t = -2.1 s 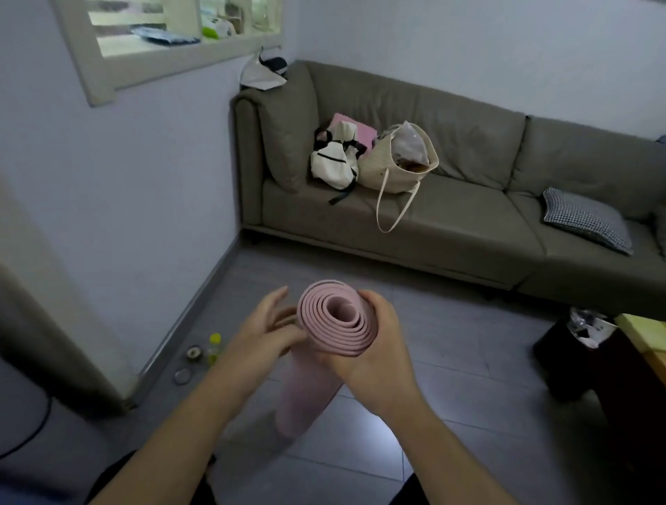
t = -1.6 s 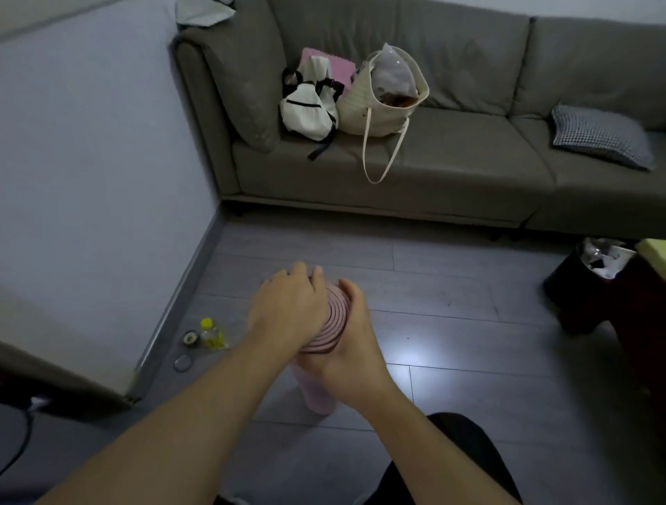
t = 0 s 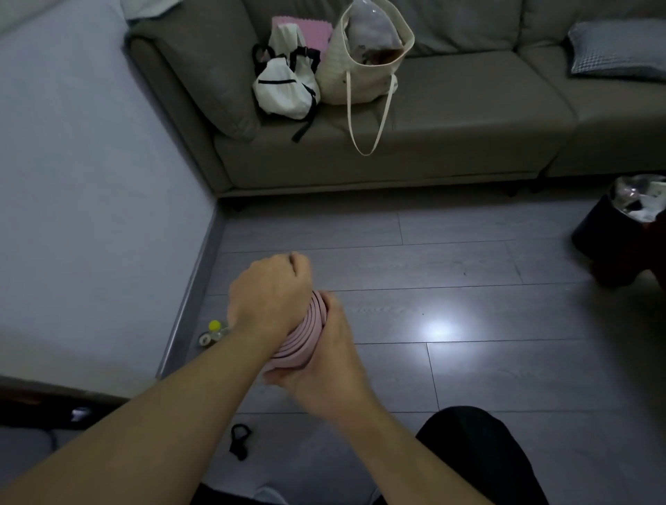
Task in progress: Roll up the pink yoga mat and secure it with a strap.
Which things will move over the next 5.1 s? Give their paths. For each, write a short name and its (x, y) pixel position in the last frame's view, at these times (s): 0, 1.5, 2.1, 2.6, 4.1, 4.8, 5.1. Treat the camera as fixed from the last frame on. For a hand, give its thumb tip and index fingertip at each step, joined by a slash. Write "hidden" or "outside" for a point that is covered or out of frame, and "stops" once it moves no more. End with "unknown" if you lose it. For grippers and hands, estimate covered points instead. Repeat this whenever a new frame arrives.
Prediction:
pink yoga mat: (295, 338) (302, 374) (245, 318) (291, 397) (325, 264) (316, 263) (313, 268)
black elastic strap: (239, 441) (248, 433) (191, 293) (176, 348) (307, 231) (310, 241) (279, 216)
left hand: (289, 254)/(292, 292) (241, 430)/(239, 415) (196, 300)/(194, 290) (183, 338)/(207, 297) (347, 276)/(317, 172) (335, 271)/(333, 219) (328, 261)/(329, 226)
right hand: (260, 372)/(301, 293) (260, 410)/(251, 373) (244, 353)/(243, 298) (279, 380)/(316, 312) (310, 273)/(332, 220) (343, 255)/(319, 226) (303, 248)/(299, 247)

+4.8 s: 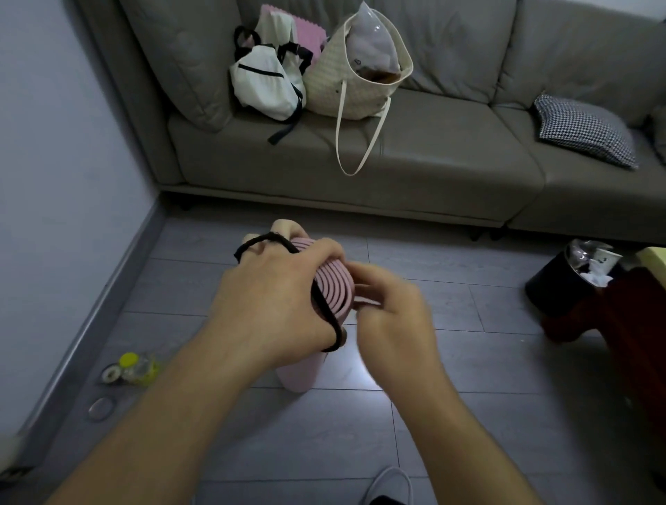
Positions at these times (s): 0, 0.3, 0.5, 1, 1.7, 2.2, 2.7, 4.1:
pink yoga mat: (312, 318) (307, 324) (305, 326) (306, 331) (302, 324) (345, 337) (341, 340) (322, 339)
black elastic strap: (312, 286) (273, 245) (280, 249) (334, 295) (322, 270) (364, 374) (333, 356) (316, 306)
left hand: (339, 333)/(344, 257) (330, 316)/(338, 266) (335, 317)/(345, 266) (349, 334)/(353, 273) (313, 336)/(324, 245) (361, 386)/(376, 264) (307, 270)/(312, 297) (362, 305)/(292, 234)
right hand: (351, 309)/(326, 266) (303, 298)/(297, 295) (313, 303)/(295, 287) (340, 280)/(330, 296) (345, 297)/(352, 284) (363, 300)/(362, 295) (393, 315)/(404, 303) (373, 294)/(359, 300)

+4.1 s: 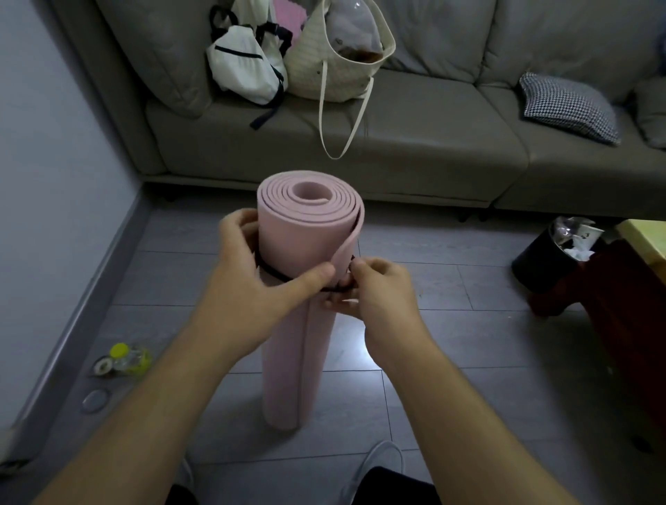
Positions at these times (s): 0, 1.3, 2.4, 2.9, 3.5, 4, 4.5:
pink yoga mat: (301, 312) (279, 334) (310, 319) (283, 329) (290, 325) (297, 310) (311, 300)
black elastic strap: (297, 283) (280, 309) (305, 338) (291, 324) (294, 328) (277, 325) (304, 315)
left hand: (338, 277)/(268, 211) (290, 252)/(260, 204) (250, 327)/(243, 338) (322, 279)/(253, 224) (293, 254)/(260, 206) (309, 261)/(279, 213) (267, 280)/(273, 296)
right hand: (354, 271)/(341, 277) (327, 297)/(324, 260) (302, 294)/(354, 205) (349, 236)/(338, 227) (347, 310)/(347, 317) (286, 321)/(321, 222) (294, 295)/(341, 214)

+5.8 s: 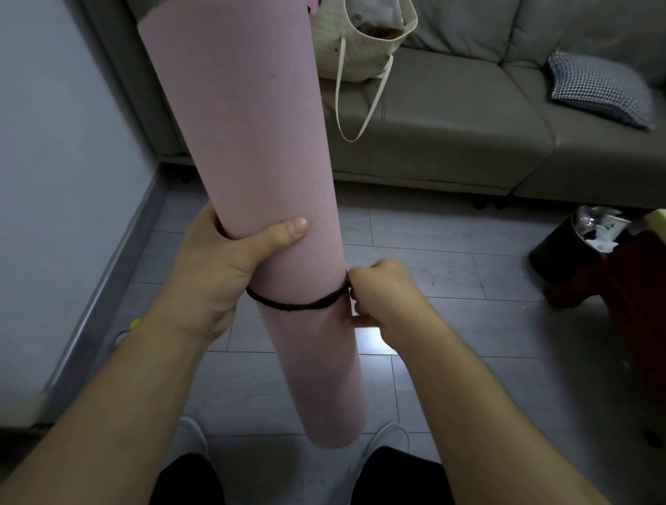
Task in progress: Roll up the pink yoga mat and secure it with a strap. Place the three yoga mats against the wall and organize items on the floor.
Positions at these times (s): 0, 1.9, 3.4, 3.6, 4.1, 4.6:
pink yoga mat: (291, 260) (128, 186) (85, 93) (83, 83) (63, 100) (63, 100)
black elastic strap: (300, 306) hidden (94, 112) (93, 104) (77, 119) (77, 119)
left hand: (303, 228)/(271, 191) (179, 260)/(134, 194) (41, 119)/(29, 73) (39, 124)/(26, 78) outside unknown
right hand: (355, 283)/(350, 282) (130, 282)/(42, 170) (90, 55)/outside (95, 66)/(77, 8) (25, 226)/outside unknown

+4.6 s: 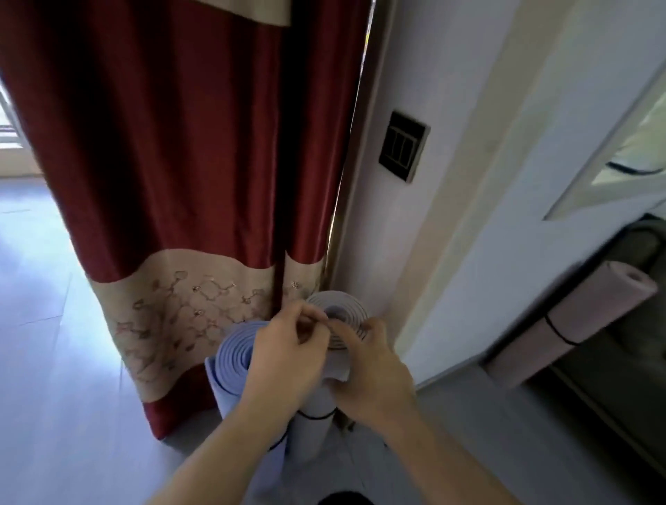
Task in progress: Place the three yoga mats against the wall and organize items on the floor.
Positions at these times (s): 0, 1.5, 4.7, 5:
grey yoga mat: (323, 380) (601, 322) (581, 304) (581, 304)
purple-blue yoga mat: (245, 401) hidden (412, 363) (592, 398)
left hand: (322, 323)/(329, 321) (645, 279)/(631, 275) (575, 236)/(470, 283) outside
right hand: (325, 378)/(326, 318) outside (501, 302)/(534, 264) outside

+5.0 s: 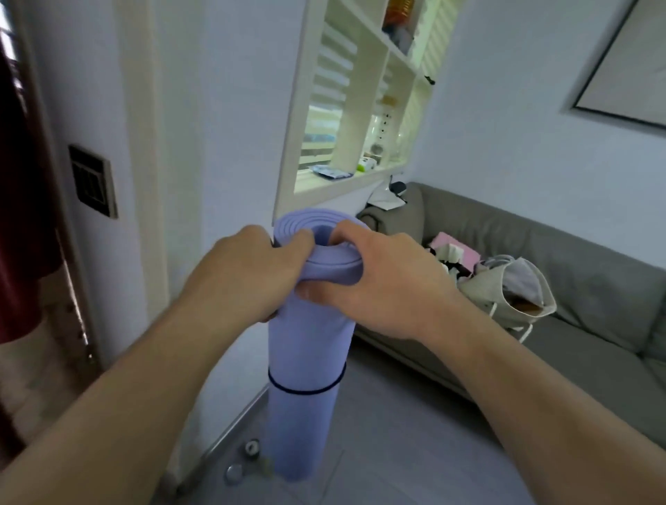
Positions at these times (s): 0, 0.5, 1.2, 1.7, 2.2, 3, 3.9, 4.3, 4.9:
purple-blue yoga mat: (308, 359) (338, 333) (317, 328) stops
round silver lid: (234, 474) (234, 474) (234, 474) (234, 474) (234, 474) (235, 469) (242, 425) (234, 428) (248, 398)
small round tin: (251, 449) (251, 449) (251, 449) (251, 449) (251, 449) (251, 449) (252, 443) (252, 440) (247, 400)
left hand: (308, 229)/(282, 271) (359, 262)/(343, 278) (324, 279)/(322, 285) (321, 271)/(320, 278) (303, 337)/(308, 347) (240, 396)/(248, 396) (243, 402)/(253, 413) (236, 402)/(247, 411) (247, 372)/(261, 383)
right hand: (297, 284)/(325, 249) (355, 293)/(373, 275) (328, 297)/(333, 283) (333, 292)/(340, 268) (342, 344)/(343, 334) (235, 491)/(232, 458) (240, 427)/(251, 392) (238, 450)/(240, 445) (234, 466)/(234, 453)

